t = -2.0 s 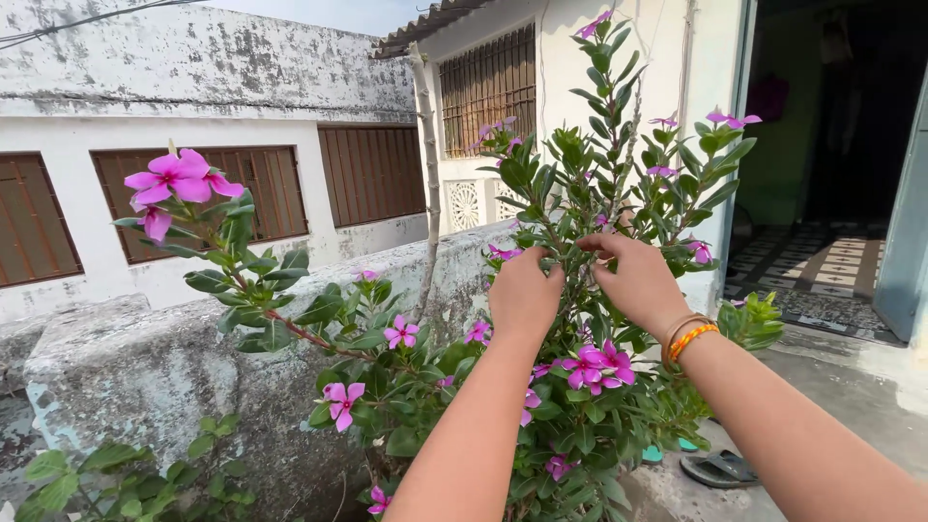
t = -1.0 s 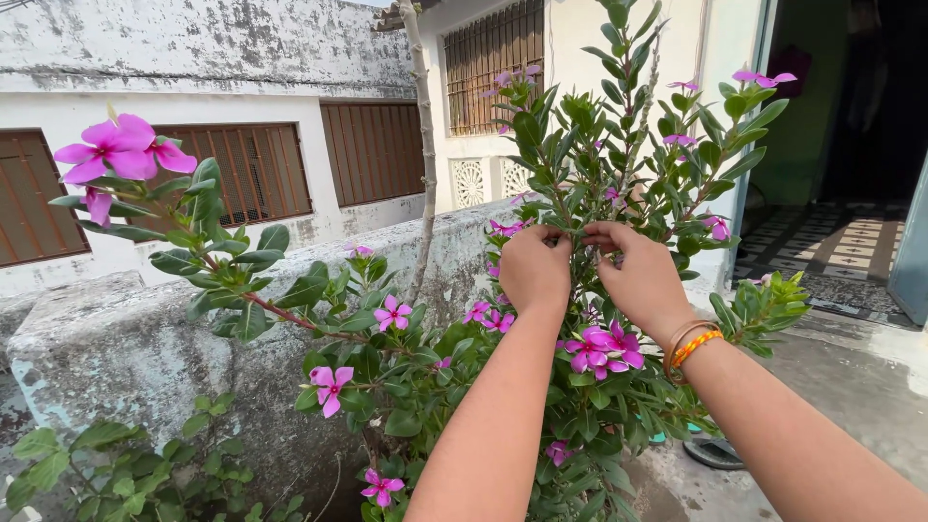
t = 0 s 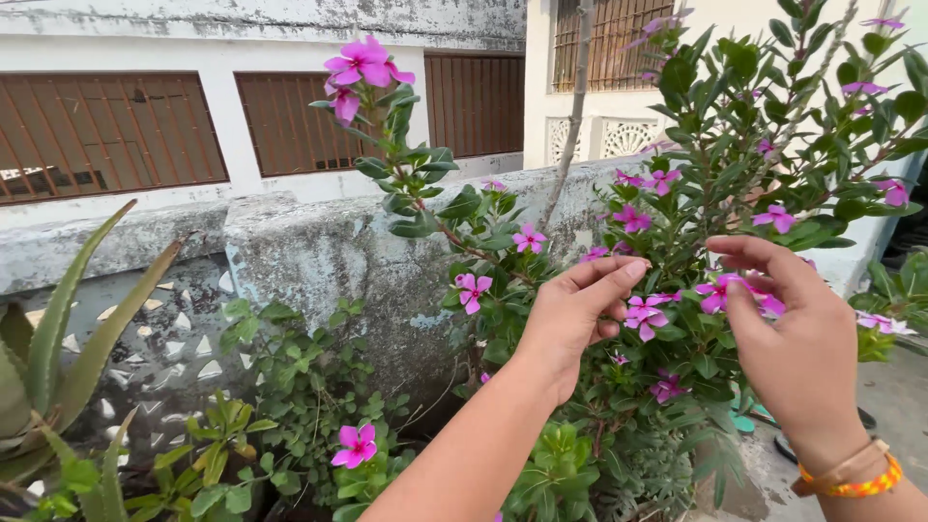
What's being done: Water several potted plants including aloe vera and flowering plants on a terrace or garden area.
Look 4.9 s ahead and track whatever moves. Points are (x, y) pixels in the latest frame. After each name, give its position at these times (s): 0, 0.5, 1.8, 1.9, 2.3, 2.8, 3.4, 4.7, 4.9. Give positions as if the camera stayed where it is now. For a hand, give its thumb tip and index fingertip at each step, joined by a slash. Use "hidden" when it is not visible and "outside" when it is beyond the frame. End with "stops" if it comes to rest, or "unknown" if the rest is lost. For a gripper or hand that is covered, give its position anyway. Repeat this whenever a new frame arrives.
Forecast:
left hand: (634, 269)/(638, 267) outside outside outside outside outside outside outside outside
right hand: (732, 284)/(720, 243) outside outside outside outside outside outside outside outside

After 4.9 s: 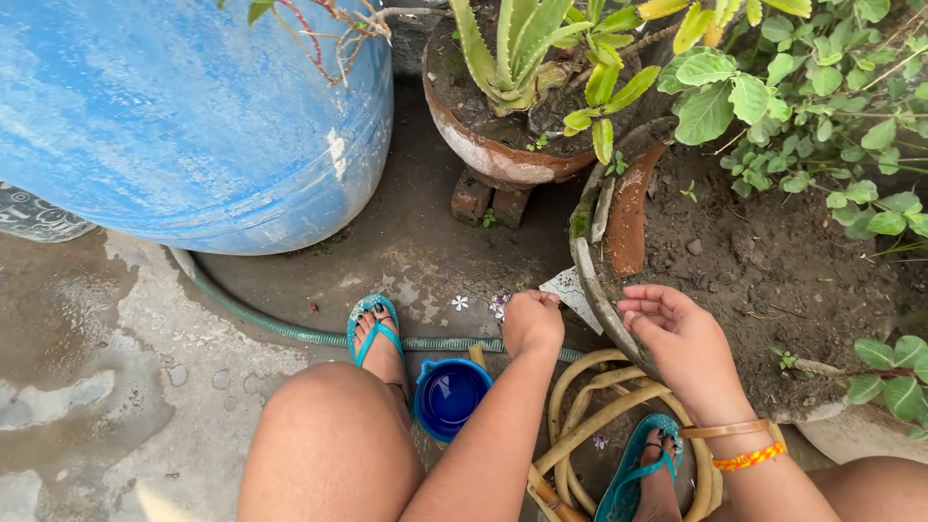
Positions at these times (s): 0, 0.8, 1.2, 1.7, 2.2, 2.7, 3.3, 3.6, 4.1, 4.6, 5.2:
blue plastic mug with handle: (451, 397) (451, 397) (451, 397) (451, 397) (451, 397) (538, 380) (674, 304) (702, 234) outside outside outside
left hand: (550, 301)/(557, 302) (648, 303)/(630, 316) (620, 333)/(599, 331) (458, 468)/(444, 416) (402, 471)/(391, 409) (441, 468)/(440, 420) (635, 462)/(613, 376) (733, 405)/(656, 309) outside outside outside
right hand: (634, 320)/(626, 294) (657, 333)/(665, 302) (682, 384)/(686, 363) (515, 453)/(517, 446) (488, 463)/(493, 462) (574, 412)/(575, 416) (847, 351)/(796, 346) (865, 336)/(866, 275) (918, 168)/outside outside outside

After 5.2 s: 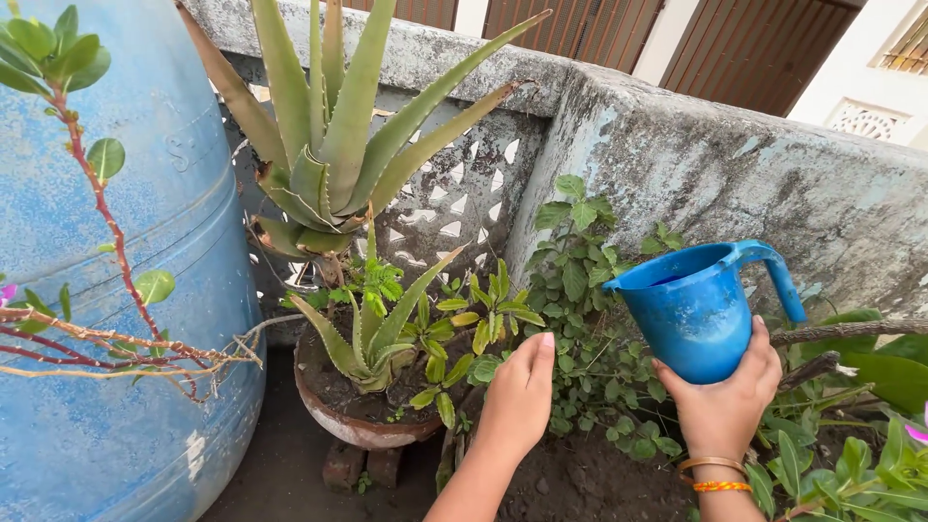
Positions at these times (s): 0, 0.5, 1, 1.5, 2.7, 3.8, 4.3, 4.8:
blue plastic mug with handle: (692, 312) (676, 308) (676, 308) (673, 306) (664, 304) (659, 306) (654, 306) (662, 309)
left hand: (546, 339)/(544, 336) (540, 337)/(539, 340) (543, 340)/(540, 344) (545, 341)/(541, 344) (551, 346)/(549, 350) (553, 349)/(554, 356) stops
right hand: (658, 364)/(761, 318) (649, 361)/(737, 311) (650, 359)/(732, 309) (650, 358)/(729, 306) (643, 353)/(711, 300) (639, 355)/(700, 298) (639, 356)/(697, 298) (645, 359)/(705, 301)

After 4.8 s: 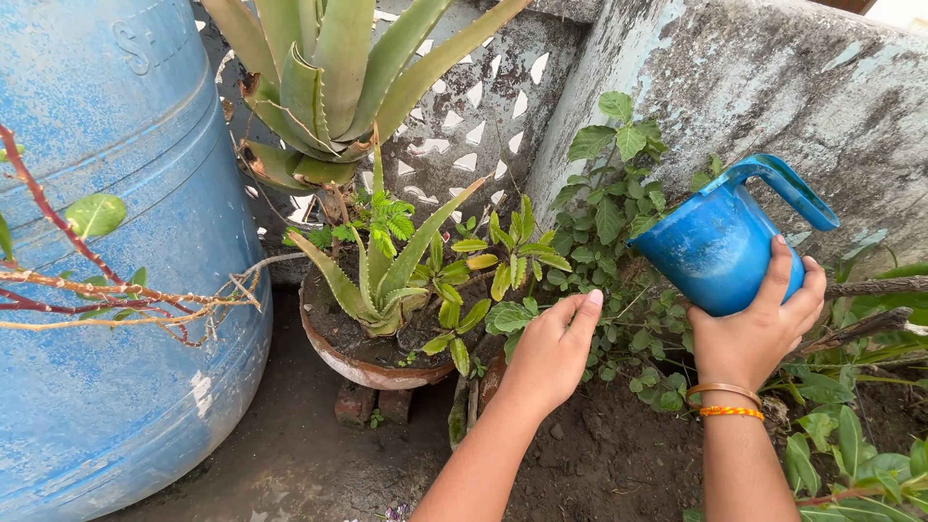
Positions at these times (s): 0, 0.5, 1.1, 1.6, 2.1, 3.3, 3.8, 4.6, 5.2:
right hand: (693, 303)/(779, 239) (697, 302)/(781, 243) (687, 302)/(768, 237) (684, 302)/(766, 238) (689, 304)/(769, 238) (692, 301)/(773, 236) (687, 302)/(769, 237) (685, 302)/(763, 236) (683, 303)/(760, 236)

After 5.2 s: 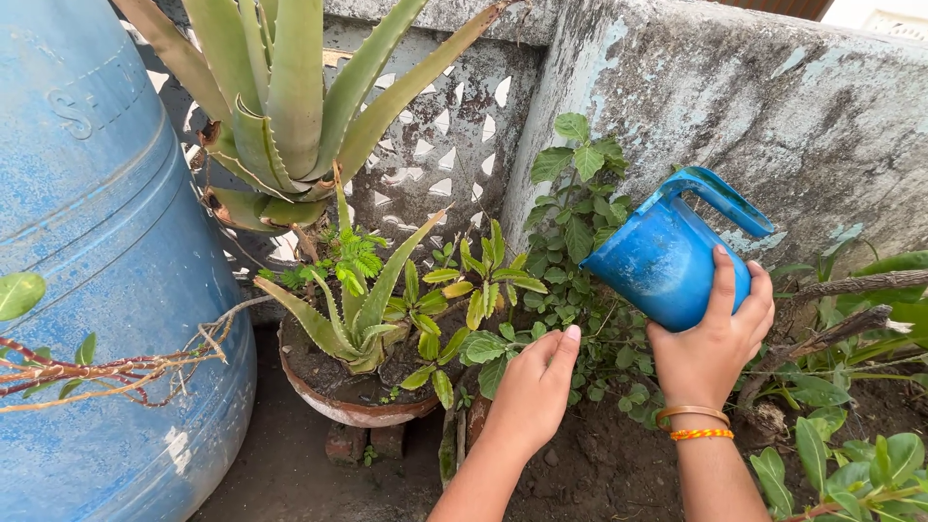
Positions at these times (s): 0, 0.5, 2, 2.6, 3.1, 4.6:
blue plastic mug with handle: (666, 261) (666, 262) (714, 266) (707, 265) (685, 265) (672, 265)
right hand: (654, 319)/(720, 249) (656, 321)/(721, 251) (695, 325)/(775, 258) (690, 321)/(764, 257) (673, 320)/(737, 255) (660, 321)/(725, 257)

